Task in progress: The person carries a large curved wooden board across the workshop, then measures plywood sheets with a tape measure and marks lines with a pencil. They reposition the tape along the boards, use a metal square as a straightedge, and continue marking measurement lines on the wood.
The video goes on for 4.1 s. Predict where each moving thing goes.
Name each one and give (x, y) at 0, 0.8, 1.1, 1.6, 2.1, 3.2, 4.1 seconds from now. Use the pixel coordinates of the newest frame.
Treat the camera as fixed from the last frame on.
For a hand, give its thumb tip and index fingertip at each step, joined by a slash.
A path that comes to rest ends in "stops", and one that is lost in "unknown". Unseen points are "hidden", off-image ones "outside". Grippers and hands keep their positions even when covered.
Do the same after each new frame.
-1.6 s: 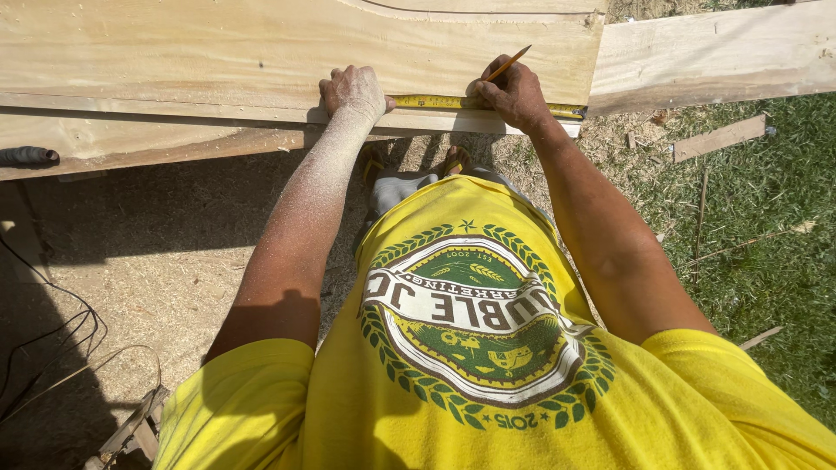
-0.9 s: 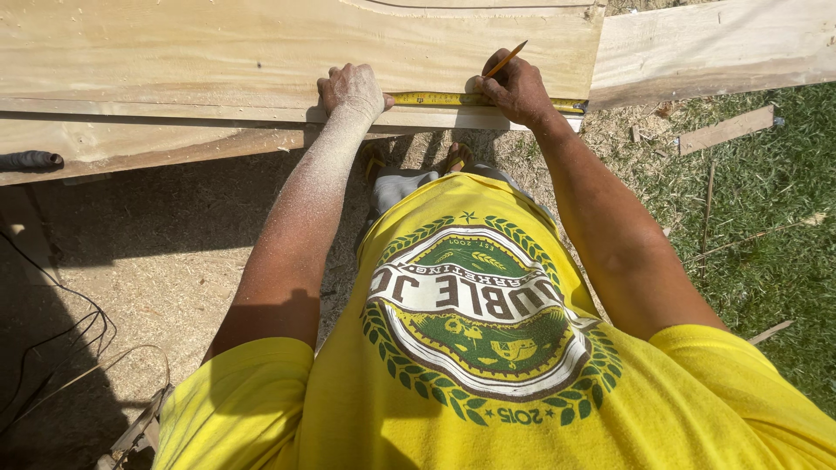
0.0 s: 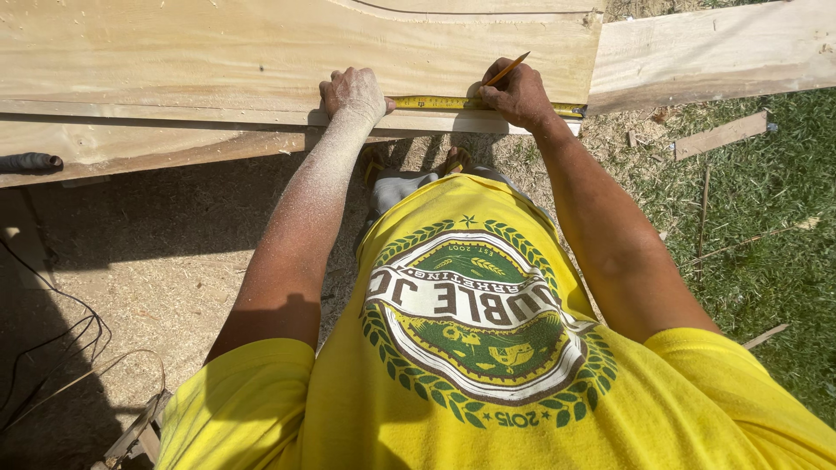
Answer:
orange pencil: (507, 69) (508, 70) (509, 69) (510, 70) (512, 67) (511, 69) (528, 72)
right hand: (471, 83)/(476, 76) (473, 83)/(478, 75) (472, 81)/(477, 75) (475, 81)/(479, 77) (475, 80)/(481, 78) (476, 83)/(482, 77) (484, 72)/(491, 74)

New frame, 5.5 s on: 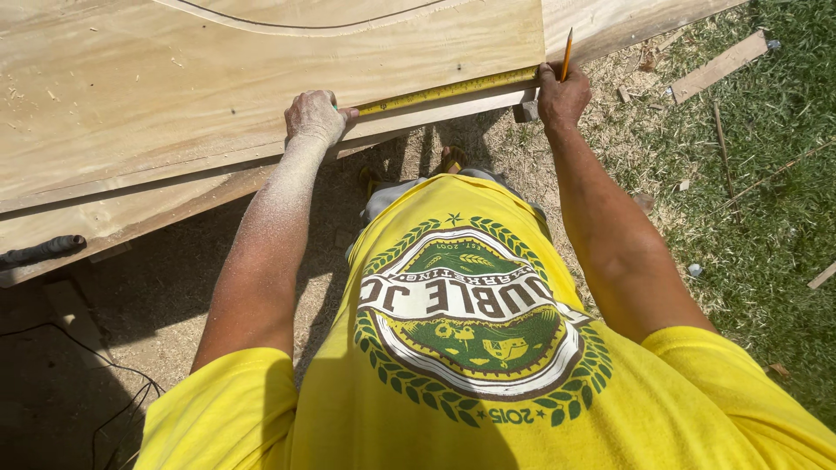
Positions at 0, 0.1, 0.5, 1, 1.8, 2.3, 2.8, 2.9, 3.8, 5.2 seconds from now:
yellow tape measure: (438, 93) (439, 88) (438, 86) (441, 85) (446, 82) (442, 84) (453, 79) (449, 82) (448, 83) (440, 82)
orange pencil: (567, 55) (564, 50) (551, 48) (543, 51) (486, 113) (493, 107) (552, 73) (580, 74) (551, 86) (535, 102)
left hand: (362, 110)/(335, 105) (362, 109)/(334, 105) (374, 101)/(346, 99) (377, 96)/(349, 94) (376, 103)/(347, 102) (377, 104)/(346, 100) (384, 94)/(353, 89) (381, 96)/(350, 91) (382, 97)/(350, 94) (363, 100)/(333, 95)
right hand: (541, 50)/(546, 54) (536, 45)/(542, 49) (527, 49)/(531, 55) (522, 56)/(526, 47) (489, 113)/(490, 62) (495, 109)/(500, 54) (545, 55)/(546, 40) (568, 39)/(551, 48) (530, 65)/(539, 68) (507, 83)/(517, 83)

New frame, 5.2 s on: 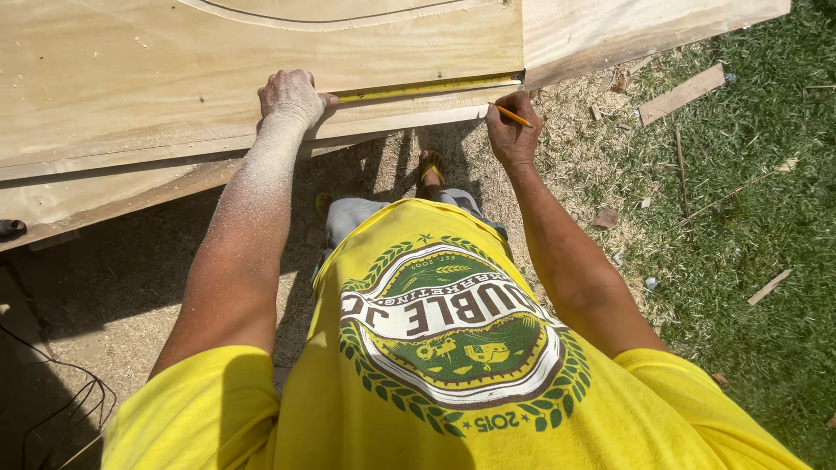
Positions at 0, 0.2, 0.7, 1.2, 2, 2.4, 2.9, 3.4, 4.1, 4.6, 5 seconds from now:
yellow tape measure: (421, 87) (378, 91) (224, 138) (66, 176) outside outside outside outside stops
orange pencil: (512, 116) (437, 119) (120, 194) outside outside outside outside outside outside outside outside
left hand: (342, 99)/(310, 91) (270, 106)/(235, 103) (23, 176)/outside outside outside outside outside outside outside stops
right hand: (486, 95)/(495, 96) (405, 101)/(417, 102) (81, 193)/(118, 194) outside outside outside outside outside outside outside outside

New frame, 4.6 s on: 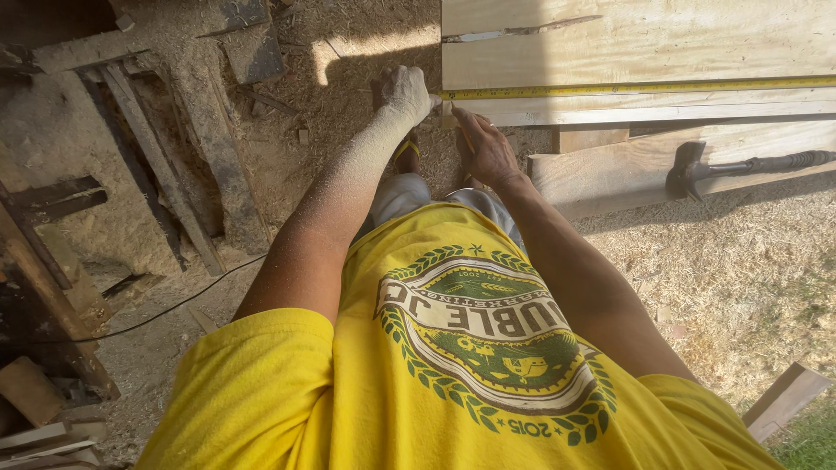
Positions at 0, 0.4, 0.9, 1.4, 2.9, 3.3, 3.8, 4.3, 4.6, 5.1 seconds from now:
yellow tape measure: (620, 89) (621, 88) (620, 88) (620, 88) (596, 83) (683, 120) (827, 144) outside outside outside
orange pencil: (466, 138) (461, 139) (463, 140) (465, 133) (507, 150) (618, 215) (723, 263) (826, 245) outside outside
left hand: (444, 98)/(415, 82) (444, 99)/(415, 82) (447, 99)/(414, 82) (446, 99)/(415, 84) (485, 89)/(453, 75) (588, 129)/(557, 113) (725, 164)/(689, 143) (817, 98)/(781, 79) outside outside
right hand: (454, 128)/(451, 102) (447, 131)/(442, 101) (449, 129)/(445, 101) (455, 127)/(451, 98) (502, 138)/(506, 106) (621, 200)/(632, 180) (728, 249)/(747, 237) (835, 231)/outside outside outside

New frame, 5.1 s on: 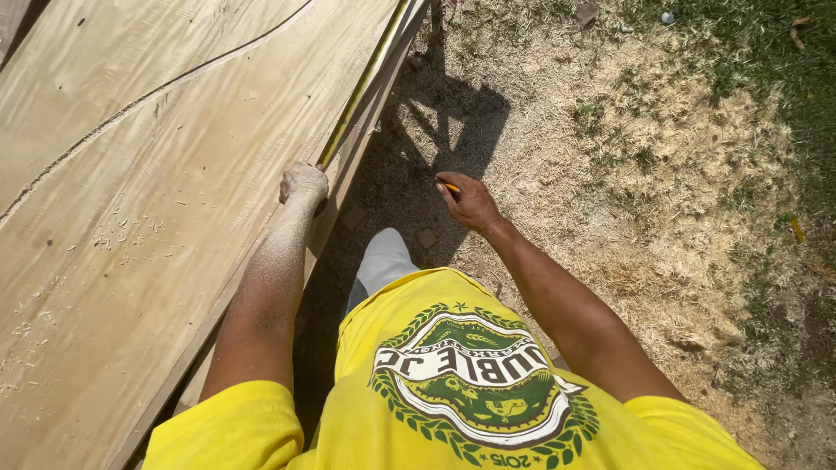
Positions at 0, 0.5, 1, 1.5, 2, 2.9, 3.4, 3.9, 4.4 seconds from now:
yellow tape measure: (359, 89) (398, 46) (398, 28) (418, 6) outside outside (414, 20) (412, 26) (412, 27)
orange pencil: (451, 187) (446, 100) (425, 44) outside outside outside outside stops
left hand: (323, 162)/(311, 173) (325, 141)/(317, 155) (326, 131)/(320, 145) (365, 76)/(355, 95) (395, 43)/(383, 66) (386, 63)/(372, 87) (385, 72)/(367, 99) (388, 76)/(371, 101) (388, 78)/(369, 101)
right hand: (435, 183)/(433, 171) (430, 98)/(427, 90) (407, 38)/(403, 33) outside outside outside outside stops

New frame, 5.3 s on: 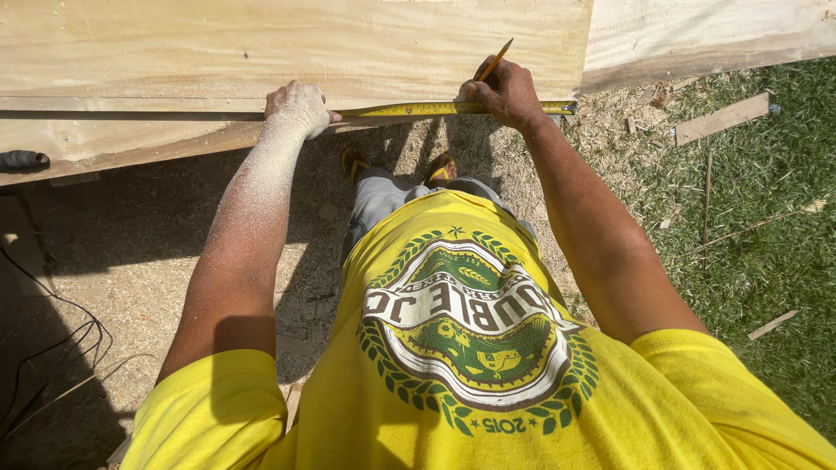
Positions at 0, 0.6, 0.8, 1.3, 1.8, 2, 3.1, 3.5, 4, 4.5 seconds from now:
yellow tape measure: (425, 108) (416, 110) (390, 104) (337, 108) (357, 102) (360, 105) (359, 105) (360, 105) (346, 104) (349, 106)
orange pencil: (495, 60) (467, 54) (401, 51) (343, 60) (390, 67) (385, 69) (384, 71) (384, 70) (353, 62) (259, 66)
left hand: (346, 120)/(320, 110) (328, 116)/(303, 114) (285, 105)/(260, 104) (214, 108)/(187, 99) (252, 108)/(221, 96) (271, 109)/(236, 100) (283, 111)/(247, 103) (284, 109)/(247, 99) (269, 109)/(234, 99) (207, 102)/(175, 96)
right hand: (461, 77)/(470, 74) (430, 60)/(438, 62) (369, 61)/(379, 63) (318, 71)/(324, 66) (357, 82)/(365, 73) (356, 85)/(362, 78) (360, 89)/(364, 81) (356, 86)/(361, 78) (323, 78)/(330, 73) (234, 83)/(240, 75)

